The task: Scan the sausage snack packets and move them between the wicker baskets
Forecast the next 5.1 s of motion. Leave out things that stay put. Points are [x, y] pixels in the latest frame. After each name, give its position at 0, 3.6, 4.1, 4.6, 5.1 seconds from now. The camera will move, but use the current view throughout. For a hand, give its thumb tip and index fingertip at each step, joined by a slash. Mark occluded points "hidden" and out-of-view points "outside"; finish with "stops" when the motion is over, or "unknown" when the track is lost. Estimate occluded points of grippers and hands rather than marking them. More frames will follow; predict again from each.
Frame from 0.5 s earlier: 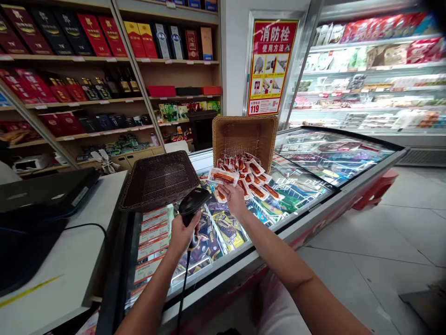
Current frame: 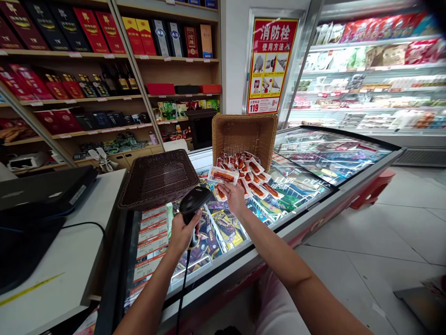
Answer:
black handheld barcode scanner: [193, 207] [183, 221] [180, 225] [177, 228] [177, 228]
dark brown wicker basket: [157, 178] [176, 117] [352, 120] [306, 165] [307, 166]
left hand: [202, 210]/[199, 222] [191, 212]/[192, 220] unknown
right hand: [224, 182]/[227, 178] [222, 126]/[222, 127] [398, 145]/[405, 141] [346, 163]/[346, 164] [262, 190]/[261, 184]

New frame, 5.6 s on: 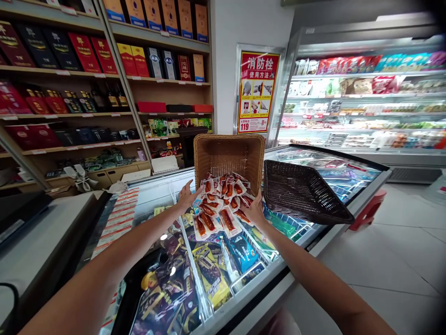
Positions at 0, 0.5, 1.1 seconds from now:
light brown wicker basket: [229, 165] [224, 165] [194, 172]
pile of sausage snack packets: [222, 205] [220, 205] [197, 214]
left hand: [201, 187]/[192, 182] [202, 187]/[197, 185] [178, 196]/[171, 194]
right hand: [238, 203]/[256, 190] [244, 195]/[257, 189] [218, 197]/[237, 190]

